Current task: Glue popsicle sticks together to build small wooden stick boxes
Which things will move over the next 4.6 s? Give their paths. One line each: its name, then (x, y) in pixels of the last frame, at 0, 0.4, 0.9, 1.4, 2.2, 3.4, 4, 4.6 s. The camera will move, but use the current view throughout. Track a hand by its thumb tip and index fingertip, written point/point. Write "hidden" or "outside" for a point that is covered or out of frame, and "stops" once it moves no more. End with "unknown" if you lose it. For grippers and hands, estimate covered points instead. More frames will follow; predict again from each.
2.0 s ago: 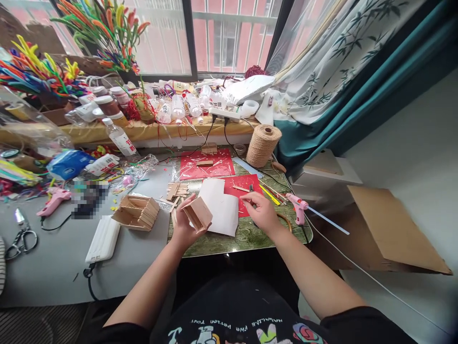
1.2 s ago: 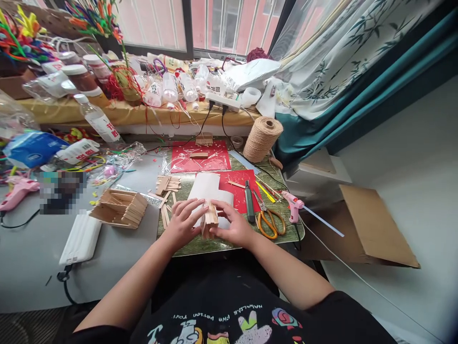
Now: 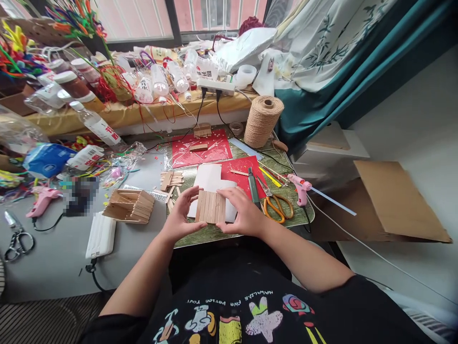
small popsicle-stick box: (211, 207) (207, 209) (208, 210) (210, 210) (206, 200) (206, 184) (205, 179) (208, 175)
left hand: (207, 226)/(198, 188) (203, 226)/(198, 191) (205, 224)/(199, 192) (209, 227)/(203, 194) (194, 207)/(196, 198) (208, 222)/(210, 211) stops
right hand: (219, 225)/(215, 192) (218, 225)/(210, 193) (217, 225)/(213, 189) (218, 224)/(212, 189) (211, 220)/(221, 182) (202, 197)/(208, 173) (200, 194)/(206, 171) (205, 185)/(213, 164)

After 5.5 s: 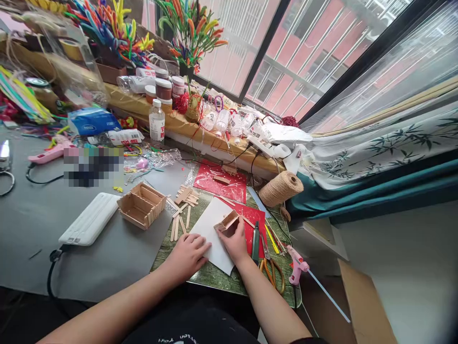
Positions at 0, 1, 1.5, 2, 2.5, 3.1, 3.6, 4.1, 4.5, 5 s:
small popsicle-stick box: (228, 225) (224, 207) (219, 211) (219, 213) (216, 215) (225, 207) (223, 209) (220, 213) (237, 215) (224, 222)
left hand: (207, 259)/(212, 247) (206, 258)/(212, 248) (206, 257)/(212, 247) (207, 256)/(213, 246) (207, 256)/(214, 246) (209, 257)/(213, 246) (208, 257)/(213, 246) (207, 256)/(214, 245) (212, 264)/(216, 249) (214, 272)/(219, 253)
right hand: (219, 232)/(239, 216) (212, 219)/(227, 202) (211, 220)/(225, 202) (212, 219)/(226, 200) (211, 220)/(224, 201) (212, 221)/(224, 202) (213, 220)/(224, 202) (211, 224)/(225, 202) (227, 225)/(244, 206) (219, 230)/(231, 208)

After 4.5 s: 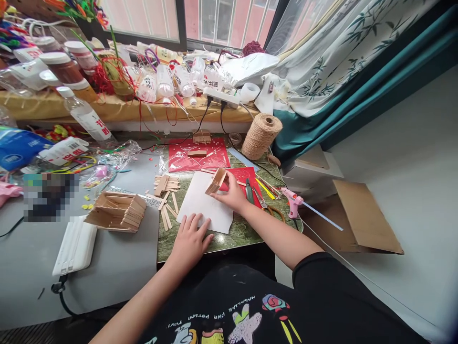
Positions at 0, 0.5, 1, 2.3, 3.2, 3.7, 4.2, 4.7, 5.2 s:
small popsicle-stick box: (218, 183) (208, 195) (205, 194) (206, 195) (210, 193) (208, 188) (208, 189) (217, 180) (215, 198)
right hand: (210, 196)/(222, 171) (205, 204)/(211, 179) (202, 202)/(207, 178) (203, 203)/(208, 177) (208, 207)/(213, 182) (203, 204)/(210, 179) (204, 204)/(210, 180) (206, 195)/(216, 174) (222, 193)/(212, 196)

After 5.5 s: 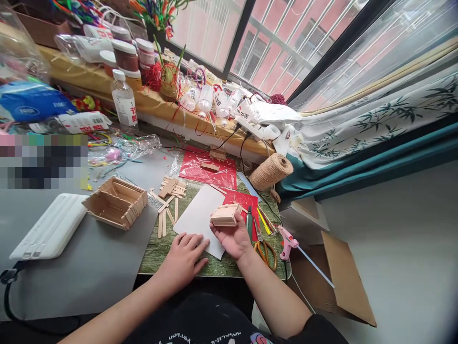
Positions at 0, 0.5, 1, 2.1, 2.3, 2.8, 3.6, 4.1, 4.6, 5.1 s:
small popsicle-stick box: (225, 216) (223, 211) (212, 207) (210, 213) (212, 201) (211, 209) stops
right hand: (236, 210)/(222, 209) (213, 221)/(224, 203) (201, 220)/(212, 198) (199, 220)/(211, 200) (199, 217)/(214, 200) stops

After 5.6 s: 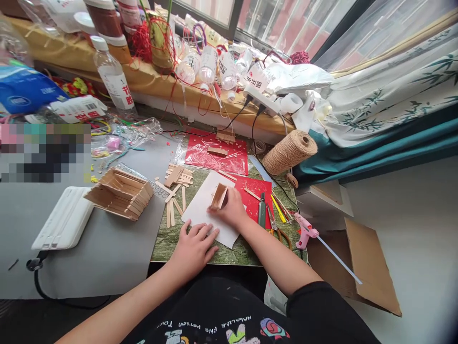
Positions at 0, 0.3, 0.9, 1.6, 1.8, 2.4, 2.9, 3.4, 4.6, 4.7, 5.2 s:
small popsicle-stick box: (219, 198) (222, 193) (221, 192) (222, 191) (224, 185) (219, 195) (217, 197) (220, 193) (252, 218) (254, 218) (250, 219)
left hand: (216, 245)/(218, 232) (216, 245)/(218, 231) (216, 247)/(217, 232) (215, 247)/(216, 232) (215, 246)/(217, 232) (215, 246)/(218, 231) (216, 246)/(218, 231) (216, 247)/(217, 232) (237, 238)/(226, 210) (242, 244)/(232, 213) (242, 243)/(241, 221)
right hand: (208, 208)/(220, 187) (210, 206)/(222, 188) (210, 205)/(223, 186) (210, 206)/(222, 186) (210, 204)/(224, 185) (209, 207)/(221, 185) (208, 209)/(220, 188) (208, 209)/(219, 189) (256, 225)/(246, 207) (252, 229)/(247, 212) (238, 243)/(249, 205)

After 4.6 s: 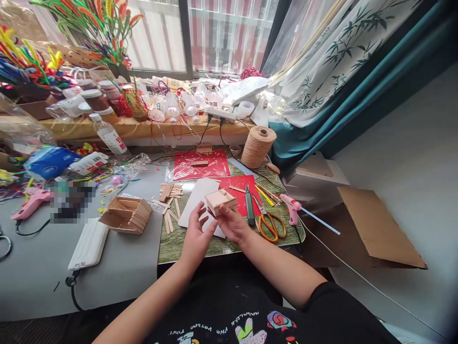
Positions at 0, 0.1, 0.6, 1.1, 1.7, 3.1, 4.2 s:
small popsicle-stick box: (220, 202) (222, 201) (221, 204) (212, 206) (209, 206) (215, 209) (209, 196)
left hand: (213, 220)/(203, 203) (218, 223)/(208, 204) (214, 221)/(216, 208) (206, 213)/(214, 211) (204, 211)/(205, 203) (206, 213)/(215, 214) (204, 233)/(208, 227)
right hand: (221, 205)/(217, 196) (219, 208)/(218, 199) (212, 222)/(221, 194) (215, 223)/(217, 194) (212, 216)/(215, 197) (208, 220)/(217, 189) (202, 207)/(207, 187)

